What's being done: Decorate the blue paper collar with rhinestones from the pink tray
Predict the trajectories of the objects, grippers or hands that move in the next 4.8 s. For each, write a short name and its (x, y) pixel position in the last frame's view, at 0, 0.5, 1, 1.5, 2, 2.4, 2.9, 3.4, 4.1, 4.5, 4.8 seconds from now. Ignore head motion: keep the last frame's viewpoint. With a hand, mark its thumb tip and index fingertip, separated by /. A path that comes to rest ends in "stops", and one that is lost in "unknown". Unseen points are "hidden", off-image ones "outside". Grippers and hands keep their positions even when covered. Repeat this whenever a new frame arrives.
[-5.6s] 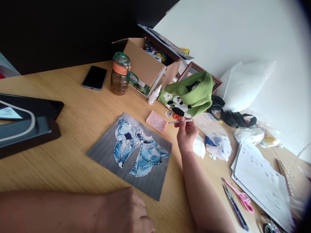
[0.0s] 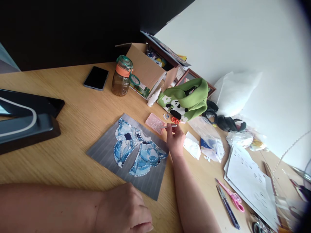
white rhinestone picker pen: (170, 126) (170, 125) (168, 127) (168, 127) (173, 126) (175, 142) (172, 148) (171, 148) (171, 148) (174, 143) (171, 127)
right hand: (169, 123)/(167, 128) (169, 122)/(167, 127) (167, 124)/(165, 128) (167, 123)/(166, 128) (173, 123)/(171, 127) (176, 139)/(173, 143) (172, 144)/(170, 150) (171, 144)/(169, 150) (171, 144)/(169, 151) (174, 139)/(172, 145) (172, 123)/(170, 129)

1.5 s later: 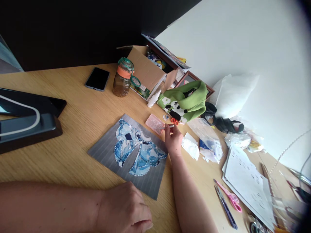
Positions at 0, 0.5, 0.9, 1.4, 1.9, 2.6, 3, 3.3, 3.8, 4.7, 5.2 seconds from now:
white rhinestone picker pen: (168, 127) (172, 127) (174, 142) (171, 148) (170, 148) (170, 149) (173, 143) (171, 128) (168, 129) (168, 129) (175, 129)
left hand: (148, 220)/(136, 222) (146, 220)/(136, 225) (147, 220)/(137, 227) (149, 219)/(139, 227) (148, 219)/(138, 227) (148, 219)/(136, 227) (149, 217)/(143, 222) (149, 211)/(146, 211) (149, 210)/(145, 212) (146, 209)/(142, 212) unknown
right hand: (166, 124)/(165, 129) (173, 124)/(171, 128) (175, 139)/(172, 144) (172, 144)/(169, 151) (171, 145)/(169, 151) (171, 145)/(169, 151) (174, 139)/(171, 146) (172, 124)/(170, 130) (168, 126)/(167, 131) (168, 126)/(166, 131) (176, 125)/(173, 131)

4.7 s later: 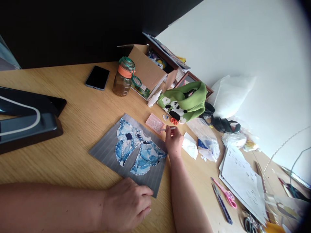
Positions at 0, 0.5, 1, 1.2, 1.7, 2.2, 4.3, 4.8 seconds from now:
white rhinestone picker pen: (168, 129) (175, 129) (177, 149) (175, 150) (173, 150) (172, 149) (169, 128) (169, 128)
right hand: (168, 126)/(166, 131) (177, 125)/(173, 131) (178, 146)/(174, 150) (176, 146)/(172, 150) (174, 146)/(170, 151) (172, 146)/(169, 151) (169, 125)/(167, 131) (169, 125)/(167, 131)

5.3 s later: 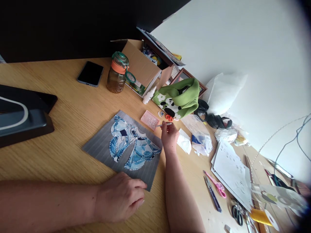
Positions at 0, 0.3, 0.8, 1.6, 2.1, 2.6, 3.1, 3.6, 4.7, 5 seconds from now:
white rhinestone picker pen: (164, 124) (169, 126) (173, 144) (168, 146) (168, 146) (168, 146) (171, 145) (166, 124) stops
right hand: (164, 122)/(162, 127) (171, 122)/(168, 128) (174, 140)/(170, 145) (169, 142)/(166, 148) (168, 142)/(165, 148) (168, 142)/(166, 148) (172, 141)/(168, 147) (167, 120)/(165, 126) (163, 121)/(161, 126) (162, 121)/(161, 126)

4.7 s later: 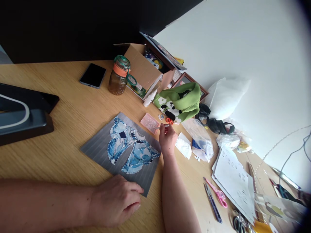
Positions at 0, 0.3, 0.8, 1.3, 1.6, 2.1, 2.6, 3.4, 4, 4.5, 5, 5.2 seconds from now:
white rhinestone picker pen: (163, 126) (163, 126) (164, 126) (172, 140) (171, 148) (169, 150) (168, 149) (172, 148) (164, 127) stops
right hand: (162, 124)/(161, 129) (162, 124)/(161, 129) (163, 124)/(161, 129) (174, 136)/(171, 141) (171, 144)/(168, 150) (170, 145)/(166, 152) (169, 146)/(166, 152) (173, 143)/(170, 149) (164, 123)/(162, 129) stops

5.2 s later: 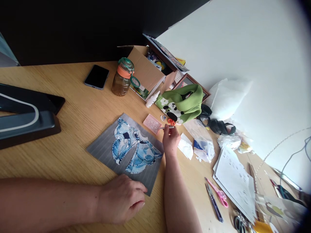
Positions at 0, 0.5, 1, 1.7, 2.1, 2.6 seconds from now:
white rhinestone picker pen: (167, 127) (175, 145) (173, 153) stops
right hand: (167, 125)/(165, 129) (178, 141)/(173, 146) (175, 149)/(171, 155) stops

